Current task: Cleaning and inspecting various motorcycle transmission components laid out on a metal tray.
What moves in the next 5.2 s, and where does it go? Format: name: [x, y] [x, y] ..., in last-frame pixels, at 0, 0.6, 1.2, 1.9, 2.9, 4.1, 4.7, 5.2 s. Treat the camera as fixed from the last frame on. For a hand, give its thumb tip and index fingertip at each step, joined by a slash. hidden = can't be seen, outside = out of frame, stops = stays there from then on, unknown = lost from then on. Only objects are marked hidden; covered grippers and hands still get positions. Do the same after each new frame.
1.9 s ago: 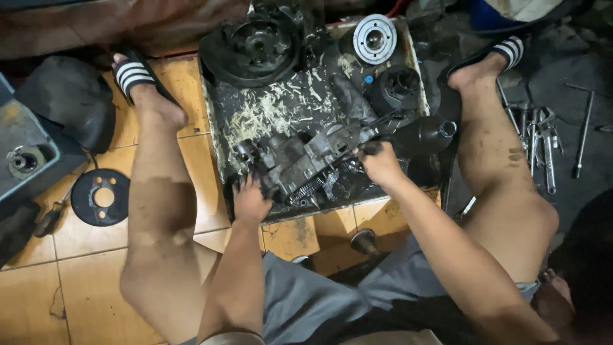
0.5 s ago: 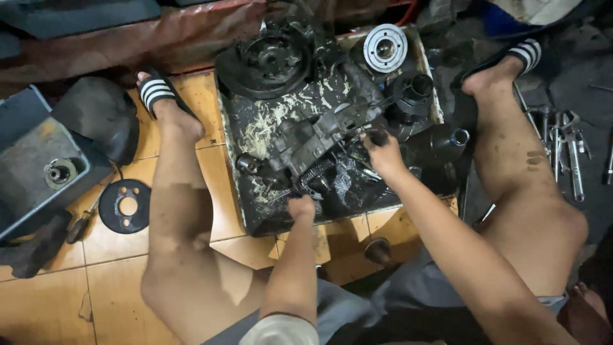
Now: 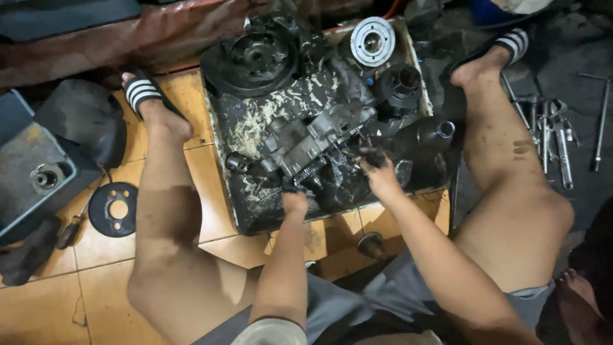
grey metal crankcase half: [316, 140] [323, 154] [318, 152] [319, 154] [318, 153] [317, 147] [320, 131] [323, 135]
round toothed metal gear: [309, 176] [314, 190] [306, 191] [308, 199] stops
left hand: [297, 194]/[297, 202] [305, 210]/[301, 214] [289, 210]/[287, 214] [290, 210]/[287, 214] [267, 200]/[242, 193] [322, 187]/[308, 166] [311, 180]/[304, 169] [311, 176]/[306, 166]
right hand: [361, 166]/[367, 156] [371, 145]/[372, 144] [362, 139]/[359, 146] [365, 141]/[366, 145] [367, 140]/[366, 146] [364, 145]/[364, 150] [365, 122]/[363, 130] [351, 129]/[352, 140]

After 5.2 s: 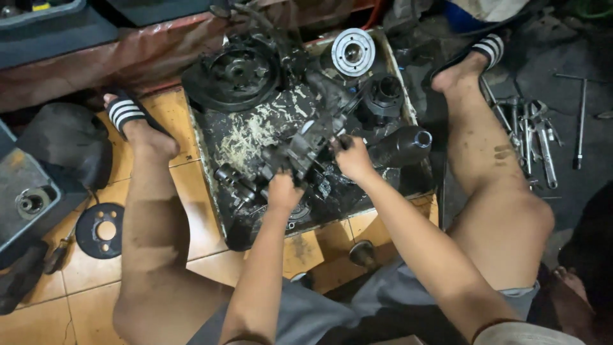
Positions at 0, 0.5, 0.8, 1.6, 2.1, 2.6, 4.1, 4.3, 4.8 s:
grey metal crankcase half: [306, 147] [311, 151] [312, 157] [310, 156] [307, 162] [307, 162] [305, 162] [304, 160] [306, 149]
left hand: [296, 188]/[291, 178] [300, 195]/[290, 176] [296, 188]/[297, 184] [287, 194]/[280, 185] [323, 237]/[320, 231] [350, 214]/[342, 204] [297, 218]/[285, 213] [295, 210]/[274, 207] [292, 180]/[284, 168]
right hand: [332, 140]/[334, 151] [320, 214]/[326, 210] [313, 204]/[326, 182] [332, 209]/[334, 209] [371, 199]/[381, 180] [376, 192]/[377, 185] [321, 231]/[321, 228] [314, 232]/[312, 230] [312, 223]/[312, 219]

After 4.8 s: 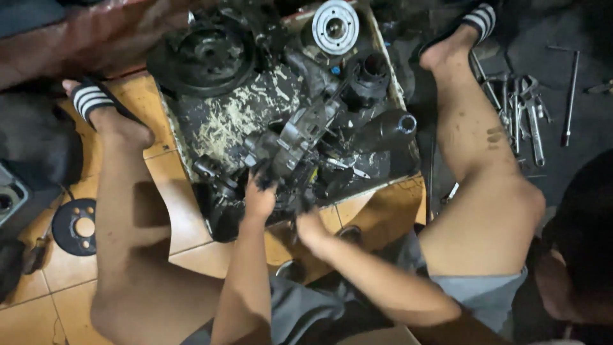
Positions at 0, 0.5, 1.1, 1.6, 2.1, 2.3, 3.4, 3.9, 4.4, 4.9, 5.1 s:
black and yellow cleaning brush: [308, 190] [309, 194] [312, 190] [304, 207] [304, 192] [311, 181] [315, 183] [310, 192] [300, 207] [311, 186] [303, 201]
left hand: [276, 174]/[269, 162] [283, 185]/[273, 168] [280, 183]/[267, 171] [272, 185]/[267, 175] [271, 186]/[264, 176] [272, 187]/[264, 177] [275, 188]/[267, 176] stops
right hand: [299, 216]/[299, 213] [302, 216]/[302, 218] [300, 210]/[300, 208] [297, 232]/[295, 237] [297, 222]/[298, 223] [304, 208]/[305, 205] [308, 209]/[306, 209] [298, 215]/[295, 215] [292, 220]/[288, 227] [310, 203]/[311, 203] [303, 218]/[298, 221]

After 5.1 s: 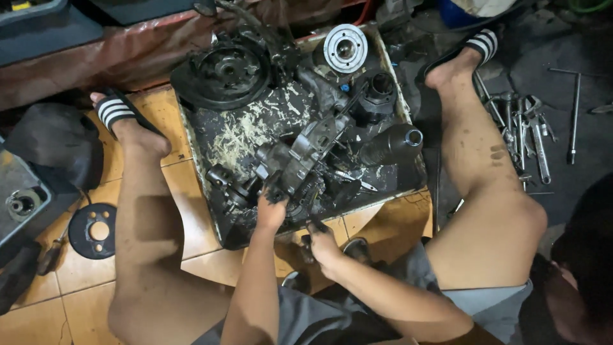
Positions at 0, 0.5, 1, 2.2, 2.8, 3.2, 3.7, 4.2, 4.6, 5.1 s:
black and yellow cleaning brush: [312, 207] [311, 210] [312, 206] [314, 201] [319, 196] [314, 205] [317, 200] [327, 185] [310, 203] [326, 187]
left hand: [287, 196]/[279, 185] [288, 192]/[280, 177] [287, 189]/[278, 174] [290, 190]/[279, 176] [301, 194]/[281, 174] [300, 201]/[279, 178] [300, 202]/[284, 177] [295, 203]/[282, 181] stops
right hand: [312, 223]/[308, 227] [308, 223]/[304, 229] [313, 222]/[309, 224] [308, 223]/[308, 224] [313, 213]/[311, 217] [303, 229]/[304, 231] [308, 217]/[306, 222] [323, 197]/[321, 201] [314, 215]/[312, 222] [322, 212]/[322, 213]

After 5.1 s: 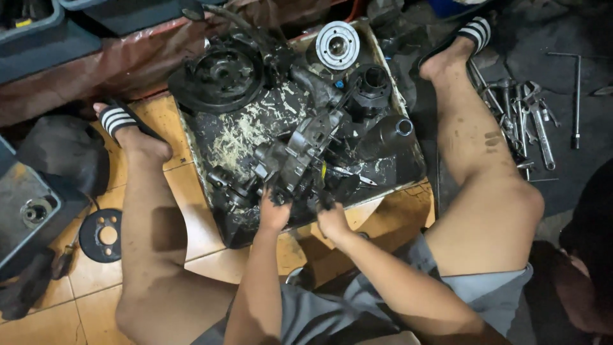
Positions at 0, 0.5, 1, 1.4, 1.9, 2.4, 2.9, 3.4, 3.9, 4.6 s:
black and yellow cleaning brush: [323, 184] [318, 185] [305, 202] [316, 195] [329, 187] [310, 195] [323, 197] [317, 206] [315, 201] [327, 188]
right hand: [320, 209]/[320, 209] [313, 212]/[312, 210] [304, 227]/[306, 231] [316, 219]/[318, 218] [326, 208]/[323, 213] [309, 213]/[310, 218] [321, 218]/[319, 220] [318, 215]/[315, 220] [316, 217]/[311, 225] [328, 200]/[325, 206]

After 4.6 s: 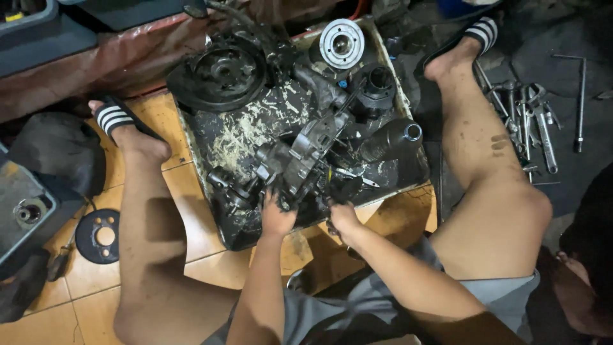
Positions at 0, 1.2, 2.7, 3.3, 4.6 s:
black and yellow cleaning brush: [330, 189] [317, 204] [318, 205] [318, 211] [324, 191]
right hand: [331, 201]/[328, 206] [316, 225]/[312, 226] [330, 217]/[325, 219] [319, 228]/[315, 231] [334, 200]/[326, 207]

